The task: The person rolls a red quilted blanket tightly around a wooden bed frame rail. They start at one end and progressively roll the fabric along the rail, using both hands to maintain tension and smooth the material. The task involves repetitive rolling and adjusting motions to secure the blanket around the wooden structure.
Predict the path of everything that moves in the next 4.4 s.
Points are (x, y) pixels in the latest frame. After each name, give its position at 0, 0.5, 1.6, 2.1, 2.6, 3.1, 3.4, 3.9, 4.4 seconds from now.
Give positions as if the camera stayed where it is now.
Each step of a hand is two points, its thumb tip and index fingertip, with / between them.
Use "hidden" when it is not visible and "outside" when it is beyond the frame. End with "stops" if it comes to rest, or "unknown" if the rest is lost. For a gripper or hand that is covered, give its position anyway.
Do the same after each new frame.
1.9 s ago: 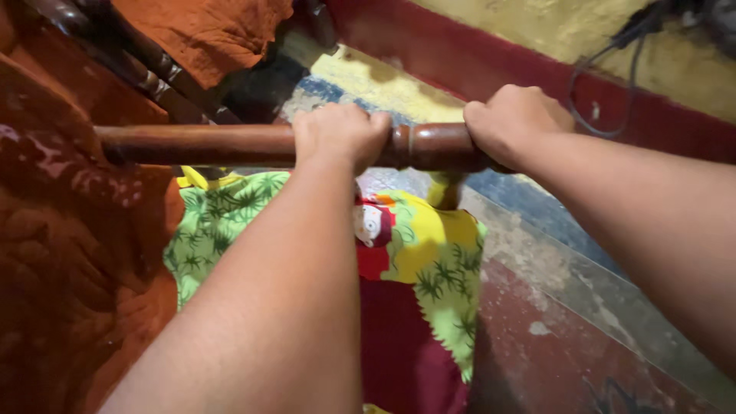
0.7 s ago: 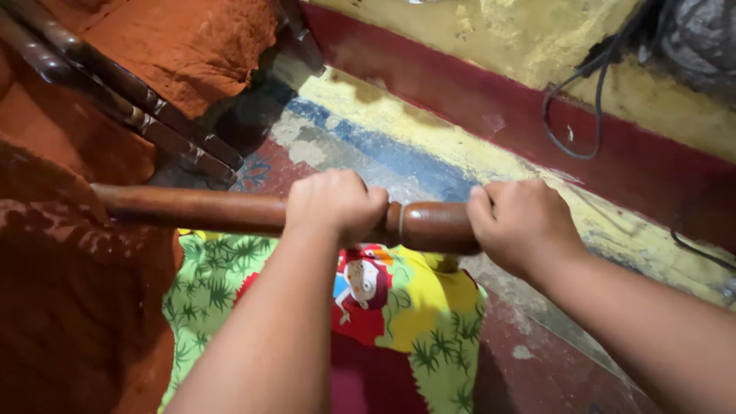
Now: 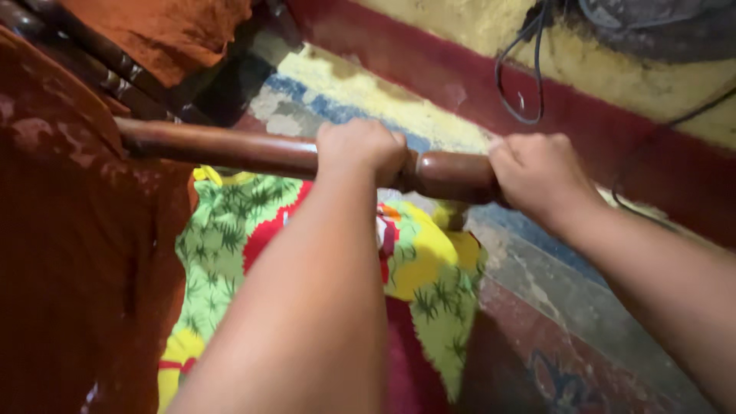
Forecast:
wooden sofa with cartoon-print seat: (311, 276) (308, 266) (284, 218) (281, 250) (290, 246) (309, 236) (315, 239) (332, 229) (335, 216)
left hand: (391, 143)/(386, 155) (385, 153)/(372, 175) (321, 116)/(307, 127) (245, 136)/(237, 149) (255, 120)/(247, 126) (273, 98)/(269, 107) (275, 111)/(273, 120) (284, 85)/(266, 94) (297, 83)/(286, 100)
right hand: (495, 146)/(496, 163) (488, 170)/(490, 181) (506, 122)/(503, 140) (461, 149)/(482, 185) (454, 126)/(475, 162) (501, 104)/(517, 142) (509, 127)/(525, 163) (508, 99)/(517, 126) (524, 106)/(530, 134)

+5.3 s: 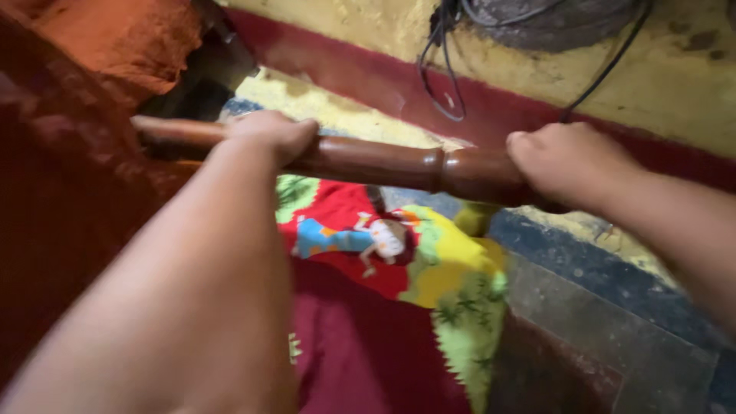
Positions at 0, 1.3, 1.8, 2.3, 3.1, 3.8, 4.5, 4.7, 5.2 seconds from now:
wooden sofa with cartoon-print seat: (322, 282) (353, 310) (340, 329) outside stops
left hand: (314, 124)/(293, 144) (349, 153)/(342, 165) (406, 198)/(364, 149) outside outside unknown
right hand: (524, 141)/(529, 173) (587, 186)/(589, 222) (603, 196)/(617, 194) (490, 378)/(496, 355) outside unknown

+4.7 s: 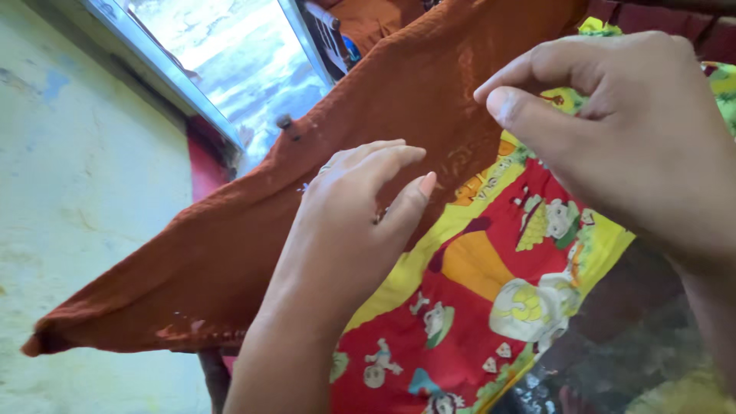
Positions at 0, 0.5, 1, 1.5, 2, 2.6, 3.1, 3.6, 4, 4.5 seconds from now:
left hand: (427, 185)/(413, 154) (314, 287)/(286, 227) outside/(46, 362) outside/(10, 413) (91, 413)/(113, 333) (154, 308)/(180, 233) (172, 262)/(191, 194) (217, 254)/(228, 191) (229, 238)/(247, 199) (256, 238)/(276, 197)
right hand: (500, 98)/(497, 92) (339, 204)/(357, 198) (90, 379)/(136, 346) outside/(104, 388) outside/(162, 384) (32, 359)/(95, 319) (67, 277)/(125, 255) (168, 235)/(189, 211) (195, 221)/(206, 197) (197, 220)/(212, 200)

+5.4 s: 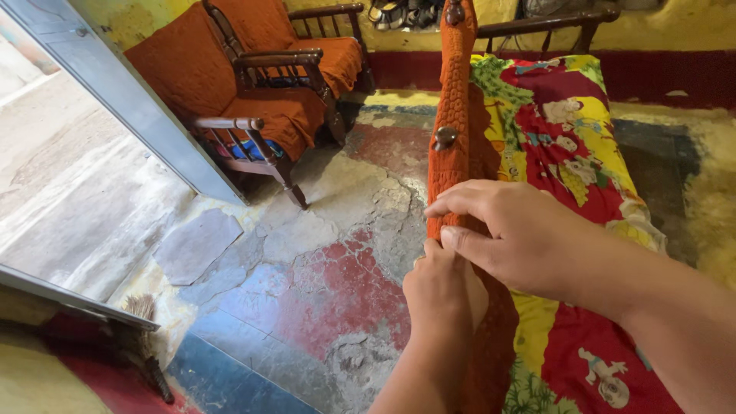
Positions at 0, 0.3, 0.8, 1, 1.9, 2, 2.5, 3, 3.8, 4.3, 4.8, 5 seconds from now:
wooden sofa with cartoon-print seat: (523, 230) (531, 234) (525, 219) (525, 212) (533, 215) (540, 225) (538, 218) (542, 224) (538, 227) (543, 230) (540, 239) (538, 239)
rust-red quilted blanket: (466, 178) (464, 196) (441, 170) (437, 163) (507, 143) (514, 148) (518, 153) (528, 165) (528, 177) (544, 191) (535, 251) (527, 255)
left hand: (463, 264)/(451, 253) (459, 254)/(449, 243) (427, 197)/(443, 194) (428, 194)/(445, 191) (386, 202)/(411, 188) (386, 215)/(412, 200) (373, 237)/(397, 214) (481, 205)/(476, 201) (452, 211)/(452, 208) (432, 194)/(453, 189) (436, 233)/(432, 228) (433, 225)/(433, 223)
right hand: (450, 238)/(429, 211) (443, 270)/(427, 247) (383, 255)/(375, 229) (386, 253)/(383, 235) (402, 236)/(405, 222) (404, 246)/(409, 232) (408, 240)/(416, 227) (420, 230)/(427, 219) (424, 213)/(434, 210) (434, 219)/(436, 216) (425, 230)/(410, 224) (413, 233)/(406, 229)

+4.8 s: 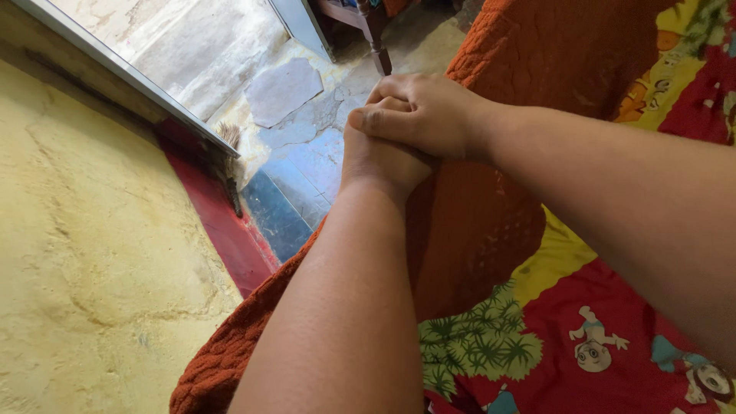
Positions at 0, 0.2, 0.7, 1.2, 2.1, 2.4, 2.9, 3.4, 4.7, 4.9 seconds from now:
wooden sofa with cartoon-print seat: (609, 184) (604, 180) (621, 137) (615, 132) (584, 135) (577, 146) (548, 130) (558, 157) (527, 158) (527, 165)
rust-red quilted blanket: (506, 184) (498, 187) (532, 79) (531, 79) (524, 74) (517, 85) (504, 59) (492, 147) (454, 125) (451, 129)
left hand: (422, 136)/(422, 130) (421, 126)/(423, 123) (426, 126)/(428, 121) (426, 123)/(430, 113) (444, 126)/(437, 115) (428, 91)/(433, 80) (433, 102)/(426, 97) (393, 154)/(385, 146) (368, 176)/(329, 187) (370, 174)/(333, 181)
right hand: (358, 122)/(370, 115) (355, 124)/(374, 122) (358, 126)/(374, 124) (356, 137)/(372, 132) (362, 98)/(380, 102) (357, 76)/(382, 28) (410, 36)/(391, 71) (416, 81)/(450, 107) (369, 66)/(398, 76) (370, 55)/(394, 64)

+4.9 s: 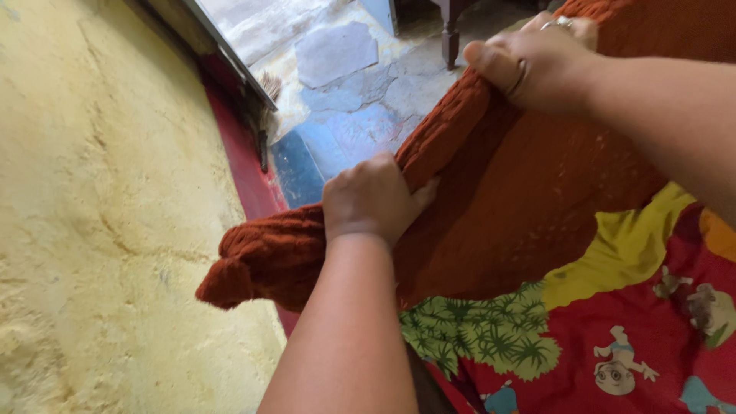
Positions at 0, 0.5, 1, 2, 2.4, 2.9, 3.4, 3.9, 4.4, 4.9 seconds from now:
wooden sofa with cartoon-print seat: (627, 219) (619, 212) (640, 238) (608, 254) (574, 306) (525, 284) (445, 260) (425, 256) (482, 251) (559, 215)
rust-red quilted blanket: (541, 155) (540, 151) (554, 169) (530, 181) (510, 227) (477, 220) (427, 198) (414, 184) (447, 182) (522, 164)
left hand: (436, 185)/(390, 183) (454, 178)/(408, 177) (452, 198)/(402, 197) (446, 204)/(406, 195) (349, 278)/(316, 255) (314, 289)/(292, 275) (309, 280)/(271, 278) (306, 263)/(272, 256) (280, 226)/(244, 227) (459, 195)/(446, 152)
right hand: (469, 51)/(484, 65) (502, 39)/(512, 61) (499, 56)/(516, 83) (504, 68)/(522, 92) (457, 193)/(434, 158) (386, 296)/(384, 260) (366, 295)/(377, 262) (367, 289)/(366, 246) (372, 246)/(355, 230) (524, 148)/(495, 107)

